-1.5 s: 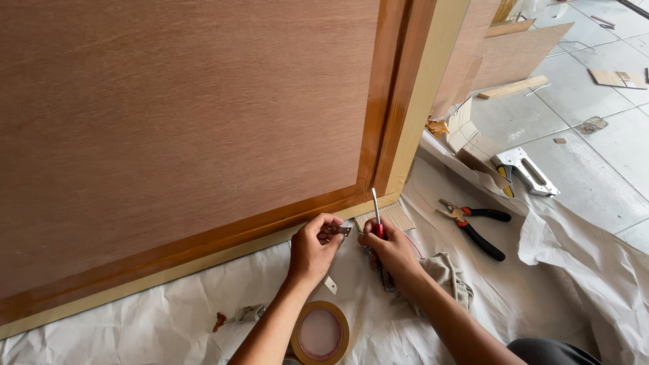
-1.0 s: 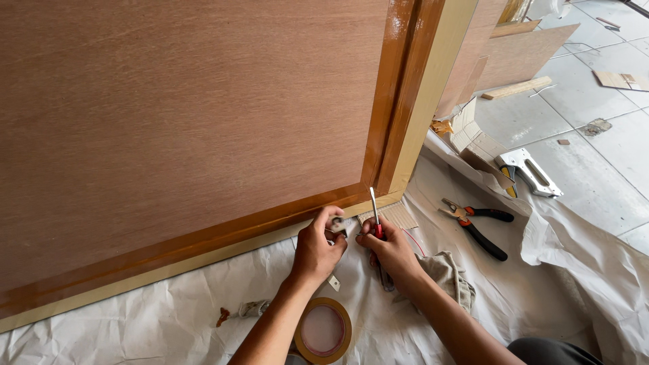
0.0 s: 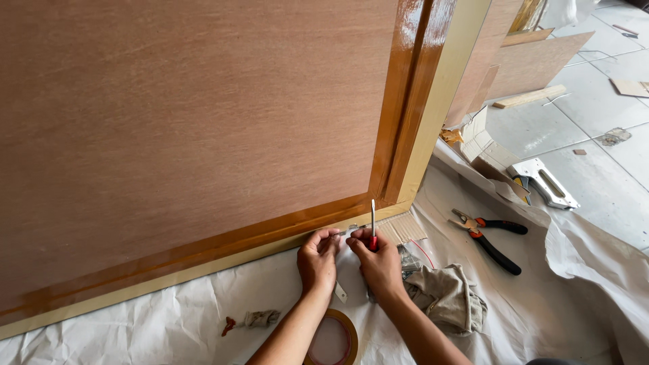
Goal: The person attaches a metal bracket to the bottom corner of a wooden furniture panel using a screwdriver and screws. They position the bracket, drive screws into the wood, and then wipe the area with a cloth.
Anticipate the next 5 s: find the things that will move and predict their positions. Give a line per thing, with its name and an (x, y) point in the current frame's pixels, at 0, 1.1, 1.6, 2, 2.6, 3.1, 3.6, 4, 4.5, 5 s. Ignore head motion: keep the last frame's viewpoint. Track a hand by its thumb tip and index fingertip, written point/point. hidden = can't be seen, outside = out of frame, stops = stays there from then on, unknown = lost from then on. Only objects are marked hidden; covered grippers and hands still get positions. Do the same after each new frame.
right hand: (352, 248)/(356, 242) (338, 246)/(340, 242) (339, 245)/(342, 241) (343, 244)/(344, 241) (351, 237)/(347, 245) (353, 235)/(347, 248) (350, 233)/(351, 242) (342, 243)/(351, 243) (346, 246)/(350, 246) (350, 238)/(349, 247)

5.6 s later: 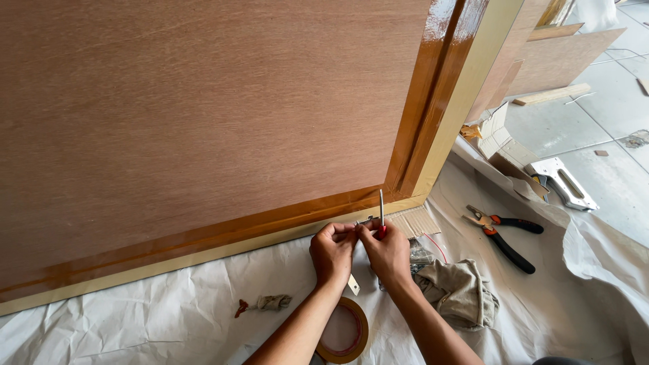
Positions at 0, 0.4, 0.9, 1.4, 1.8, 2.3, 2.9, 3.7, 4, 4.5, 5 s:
red-handled screwdriver: (382, 226) (382, 227) (387, 227) (382, 227) (379, 227) (385, 229) (385, 228) (385, 228) (390, 230) (374, 257) (373, 257)
small metal bracket: (366, 222) (363, 226) (364, 222) (364, 225) (362, 223) (366, 221) (366, 222) (363, 223) (358, 222) (358, 218) (353, 218)
right hand: (360, 232)/(363, 237) (370, 226)/(362, 239) (361, 233)/(366, 232) (371, 228)/(363, 240) (369, 228)/(360, 243) (365, 232)/(366, 238) (366, 232)/(367, 236) (376, 226)/(365, 238) (387, 253)/(394, 241) (382, 284)/(379, 267) (386, 292)/(378, 262)

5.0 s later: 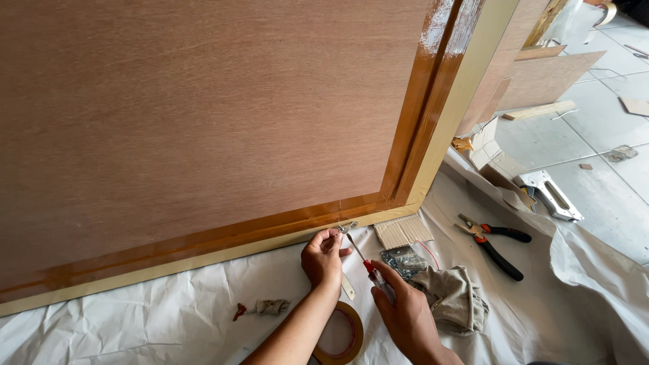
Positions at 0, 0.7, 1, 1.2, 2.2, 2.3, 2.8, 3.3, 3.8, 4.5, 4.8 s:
red-handled screwdriver: (367, 265) (366, 265) (388, 255) (379, 252) (391, 257) (385, 261) (388, 253) (392, 246) (381, 259) (375, 265) (372, 266)
small metal bracket: (348, 226) (348, 227) (362, 248) (362, 252) hidden hidden hidden (359, 250) (357, 230) stops
left hand: (341, 238)/(340, 237) (342, 239)/(342, 238) (354, 251)/(350, 256) (353, 230)/(356, 250) (373, 258)/(371, 255) (378, 266)/(375, 261) (390, 283)/(408, 264) (360, 258)/(355, 250) (355, 244)/(352, 243) (347, 240)/(348, 243) (350, 244)/(350, 239)
right hand: (379, 298)/(372, 270) (373, 293)/(374, 268) (391, 281)/(391, 264) (383, 277)/(382, 261) (395, 270)/(388, 255) (386, 277)/(379, 260) (387, 280)/(386, 289) (390, 263)/(395, 281) (391, 297)/(391, 282) (386, 299)/(385, 287) (383, 301)/(383, 289)

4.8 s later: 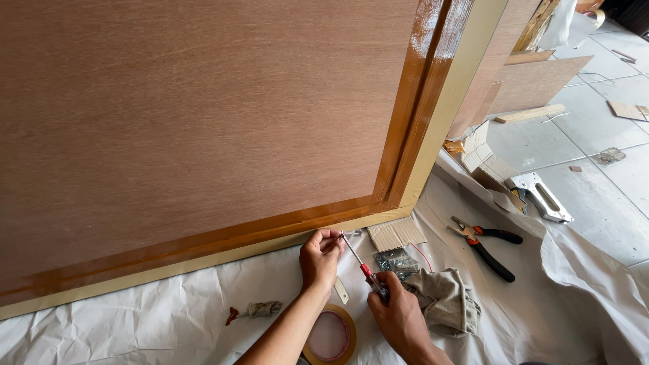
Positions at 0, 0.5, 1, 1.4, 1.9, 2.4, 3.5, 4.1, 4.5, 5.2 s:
red-handled screwdriver: (365, 269) (363, 267) (360, 268) (357, 268) (358, 268) (394, 248) (410, 238) stops
small metal bracket: (350, 234) (346, 227) (346, 227) (347, 229) (347, 227) (349, 230) (383, 244) stops
left hand: (343, 246)/(343, 242) (339, 237)/(334, 233) (338, 241)/(332, 234) (337, 241)/(333, 233) (338, 241)/(333, 234) (342, 238)/(336, 235) (375, 249)/(378, 248) (372, 253)/(375, 247) (365, 246)/(371, 259) (369, 248)/(360, 263)
right hand: (376, 303)/(375, 291) (371, 298)/(372, 290) (369, 299)/(369, 290) (366, 300)/(368, 291) (366, 299)/(368, 291) (388, 277)/(394, 279) (393, 253)/(390, 260) (397, 249)/(394, 255) (392, 249)/(393, 256) (393, 248)/(392, 262)

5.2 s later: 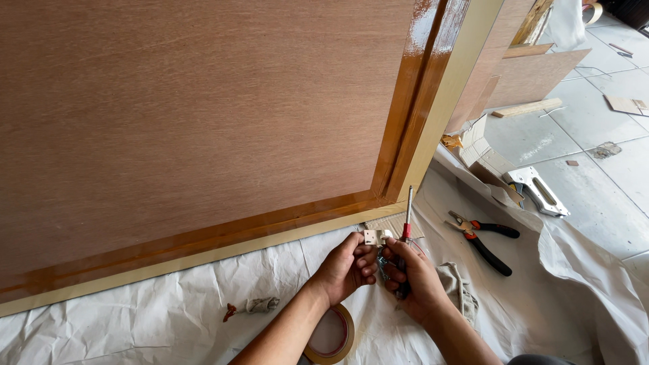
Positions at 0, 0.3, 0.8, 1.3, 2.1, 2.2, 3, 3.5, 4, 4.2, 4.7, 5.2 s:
red-handled screwdriver: (407, 230) (410, 229) (411, 229) (407, 230) (401, 225) (389, 221) (370, 223) (378, 227) (377, 226) (377, 226) (379, 226) (386, 231)
small metal bracket: (377, 237) (381, 234) (380, 234) (376, 236) (369, 229) (363, 226) (340, 224) (341, 225) (341, 225) (341, 225) (342, 225) (359, 230)
left hand: (368, 243)/(358, 258) (370, 245)/(376, 257) (368, 243)/(365, 256) (363, 230)/(357, 260) (363, 236)/(360, 241) (355, 233)/(351, 235) (331, 234)/(325, 240) (331, 232)/(325, 239) (332, 232)/(325, 238) (333, 231)/(327, 238) (334, 232)/(328, 238) (352, 236)/(353, 238)
right hand: (391, 243)/(390, 257) (395, 243)/(393, 253) (394, 242)/(392, 249) (391, 242)/(390, 257) (379, 243)/(379, 236) (368, 239)/(371, 235) (345, 237)/(350, 230) (352, 238)/(356, 231) (350, 235)/(355, 229) (349, 236)/(354, 230) (351, 235)/(353, 232) (362, 241)/(364, 245)

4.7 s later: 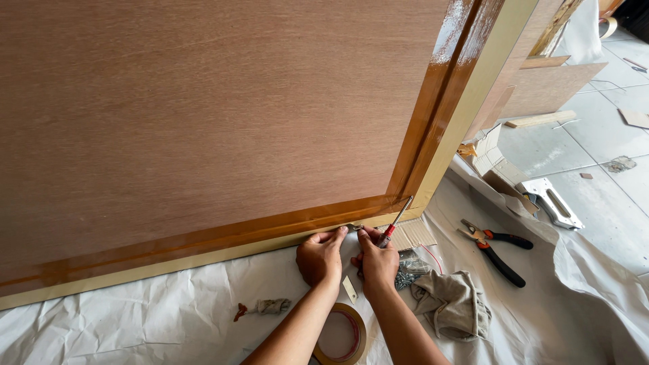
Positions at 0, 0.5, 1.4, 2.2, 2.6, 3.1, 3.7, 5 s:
red-handled screwdriver: (390, 230) (399, 235) (401, 243) (404, 233) stops
small metal bracket: (354, 227) (372, 233) (371, 232) (376, 240) stops
left hand: (347, 234)/(340, 240) (364, 239)/(365, 241) (361, 237)/(366, 238) (377, 253)/(371, 247) (375, 251)/(370, 248) (375, 253)/(370, 253) stops
right hand: (362, 238)/(364, 235) (374, 244)/(376, 248) (386, 265)/(382, 264) (383, 252)/(382, 247) (380, 252)/(382, 251) (388, 246)/(381, 258) (381, 253)/(386, 257) (382, 248)/(384, 252)

